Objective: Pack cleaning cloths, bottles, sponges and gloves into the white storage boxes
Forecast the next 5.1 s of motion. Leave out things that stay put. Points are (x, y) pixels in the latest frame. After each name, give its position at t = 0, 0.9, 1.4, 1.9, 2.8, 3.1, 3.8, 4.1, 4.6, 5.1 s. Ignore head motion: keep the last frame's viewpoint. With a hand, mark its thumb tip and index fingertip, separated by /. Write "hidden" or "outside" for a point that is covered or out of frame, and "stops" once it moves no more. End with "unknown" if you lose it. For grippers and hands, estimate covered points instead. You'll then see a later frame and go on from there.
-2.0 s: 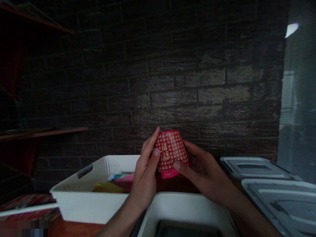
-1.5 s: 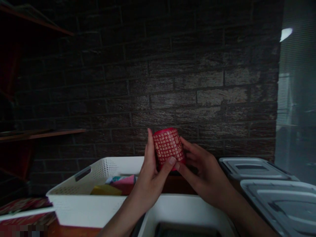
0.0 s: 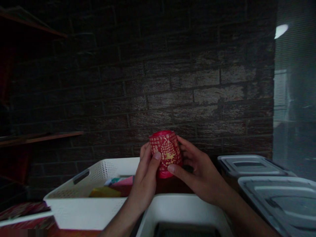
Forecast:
red roll of bags with patterned label: (166, 153) (168, 155) (165, 151) (165, 152) (160, 154) (163, 158) (165, 159) (164, 165) (160, 160) (172, 160)
left hand: (160, 152)/(163, 144) (163, 154)/(158, 141) (155, 151)/(154, 137) (163, 154)/(157, 138) (158, 154)/(157, 142) (156, 153)/(160, 142) (167, 159)/(163, 144) (162, 154)/(161, 145) (154, 147)/(161, 144) (183, 179)/(166, 141)
right hand: (170, 169)/(173, 138) (170, 169)/(169, 144) (172, 165)/(173, 137) (171, 163)/(167, 146) (175, 166)/(168, 142) (175, 162)/(174, 137) (173, 168)/(175, 135) (170, 178)/(174, 136) (171, 175)/(167, 145) (173, 182)/(169, 152)

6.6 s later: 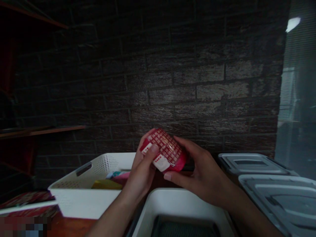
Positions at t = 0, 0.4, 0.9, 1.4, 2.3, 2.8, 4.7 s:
red roll of bags with patterned label: (164, 151) (163, 152) (168, 146) (169, 144) (164, 190) (179, 183) (189, 220)
left hand: (158, 142)/(157, 133) (152, 138)/(163, 142) (157, 144)/(167, 141) (160, 142)/(162, 135) (172, 168)/(175, 148) (176, 203)/(180, 163) (181, 225)/(186, 221)
right hand: (167, 177)/(172, 138) (173, 165)/(169, 139) (179, 152)/(169, 143) (188, 146)/(184, 131) (183, 203)/(171, 150) (191, 213)/(183, 170) unknown

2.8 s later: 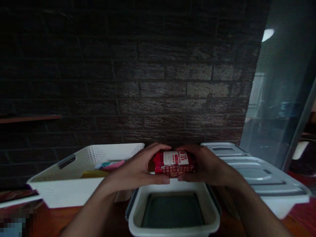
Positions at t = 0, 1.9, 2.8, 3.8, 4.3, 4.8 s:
red roll of bags with patterned label: (173, 164) (177, 193) (175, 191) (175, 192) (173, 197) (173, 197)
left hand: (170, 178)/(173, 150) (169, 197)/(174, 194) (167, 196)/(172, 191) (167, 201)/(173, 184) (167, 177)/(168, 178) (147, 164)/(149, 166)

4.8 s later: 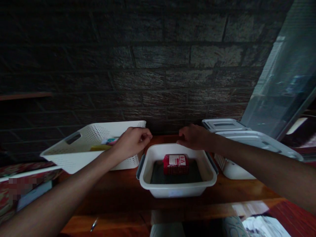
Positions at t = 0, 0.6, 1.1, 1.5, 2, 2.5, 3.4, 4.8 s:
yellow and green sponge: (100, 148) (100, 148) (100, 148) (100, 148) (105, 152) (118, 141) (165, 100) (172, 96)
right hand: (179, 141)/(182, 139) (148, 127)/(152, 127) (125, 135)/(129, 132) (127, 141)/(129, 139) (127, 139)/(129, 137) (143, 125)/(144, 124) (174, 103)/(173, 92) (191, 107)/(182, 89)

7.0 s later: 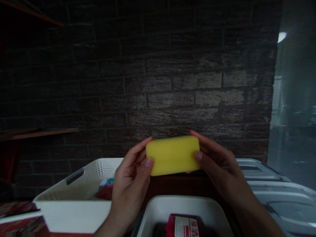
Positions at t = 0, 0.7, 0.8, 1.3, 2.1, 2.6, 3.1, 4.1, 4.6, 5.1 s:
yellow and green sponge: (173, 155) (176, 155) (177, 155) (177, 155) (177, 155) (178, 159) (179, 164) (183, 167) (183, 166) (175, 163)
left hand: (151, 158)/(147, 141) (156, 162)/(152, 141) (158, 162)/(154, 142) (159, 165)/(156, 150) (158, 165)/(157, 154) (169, 174)/(164, 150) (169, 168)/(167, 152) (171, 174)/(171, 162) (172, 175)/(171, 161) (168, 170)/(165, 155)
right hand: (196, 155)/(192, 133) (198, 151)/(191, 138) (199, 150)/(192, 138) (201, 151)/(191, 140) (194, 162)/(192, 137) (186, 168)/(181, 152) (184, 174)/(177, 157) (187, 173)/(183, 154) (188, 170)/(182, 152) (185, 173)/(182, 155)

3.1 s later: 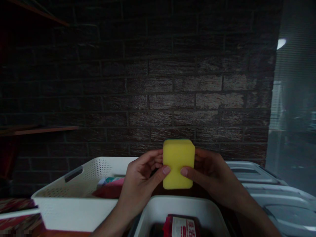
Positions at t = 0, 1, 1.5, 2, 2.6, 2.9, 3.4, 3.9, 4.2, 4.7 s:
left hand: (168, 168)/(167, 152) (170, 173)/(170, 161) (171, 175)/(171, 160) (167, 169)/(165, 155) (176, 172)/(172, 152) (169, 169)/(168, 154) (167, 169)/(168, 154) (172, 174)/(178, 160) (173, 179)/(158, 138) (174, 183)/(165, 151)
right hand: (183, 174)/(177, 157) (186, 172)/(182, 154) (187, 170)/(181, 152) (184, 173)/(181, 155) (184, 168)/(184, 154) (183, 172)/(183, 155) (187, 171)/(182, 153) (175, 181)/(178, 151) (191, 182)/(190, 143) (192, 174)/(186, 140)

